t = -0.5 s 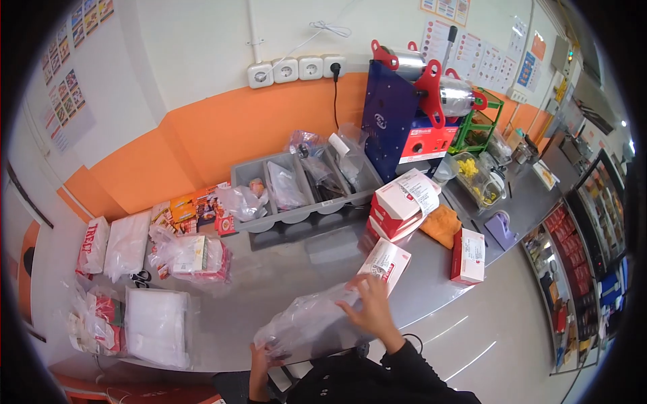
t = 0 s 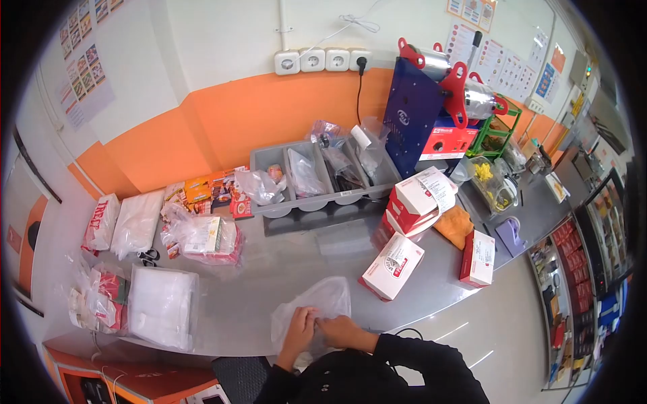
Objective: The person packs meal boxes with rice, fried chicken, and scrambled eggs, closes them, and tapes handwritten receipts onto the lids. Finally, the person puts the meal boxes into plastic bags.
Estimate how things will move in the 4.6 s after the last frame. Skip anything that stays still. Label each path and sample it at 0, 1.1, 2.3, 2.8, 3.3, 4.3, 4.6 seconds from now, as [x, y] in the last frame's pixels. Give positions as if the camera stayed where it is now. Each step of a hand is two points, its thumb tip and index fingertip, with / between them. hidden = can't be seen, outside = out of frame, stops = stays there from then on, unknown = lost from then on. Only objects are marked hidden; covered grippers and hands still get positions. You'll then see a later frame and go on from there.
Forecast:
clear plastic bag: [311, 313] [305, 324] [303, 316] [305, 318] [305, 318] [296, 328] [301, 321]
red and white meal box with receipt: [392, 267] [392, 267] [392, 267] [393, 266] [392, 262] [300, 324] [301, 315]
left hand: [307, 318]/[306, 311] [299, 322]/[295, 308] [292, 329]/[281, 304] [400, 293]/[370, 278] [406, 281]/[384, 262] [258, 340]/[256, 335] [257, 334]/[259, 322]
right hand: [328, 344]/[319, 319] [279, 258]/[273, 264] [314, 324]/[315, 320] [406, 239]/[407, 241] [411, 246]/[418, 240] [335, 316]/[330, 307] [324, 313]/[330, 296]

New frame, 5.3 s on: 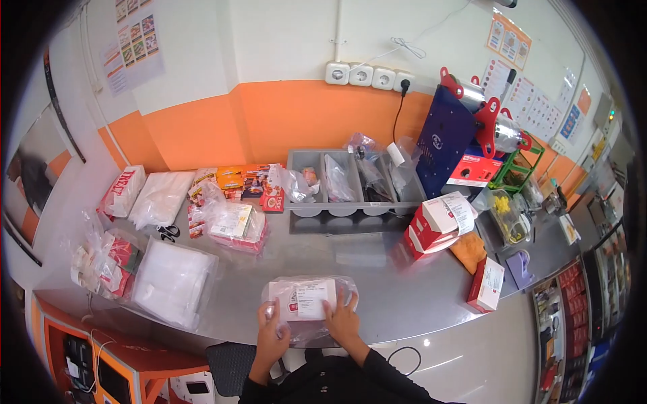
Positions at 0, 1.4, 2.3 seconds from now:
clear plastic bag: [308, 309] [297, 290] [260, 296]
red and white meal box with receipt: [303, 300] [307, 296] [267, 300]
red and white meal box with receipt: [486, 285] [490, 283] [409, 282]
left hand: [285, 328]/[277, 299] [325, 314]/[308, 303] [197, 288]/[195, 283]
right hand: [327, 302]/[345, 290] [480, 272]/[483, 263] [442, 293]/[448, 288]

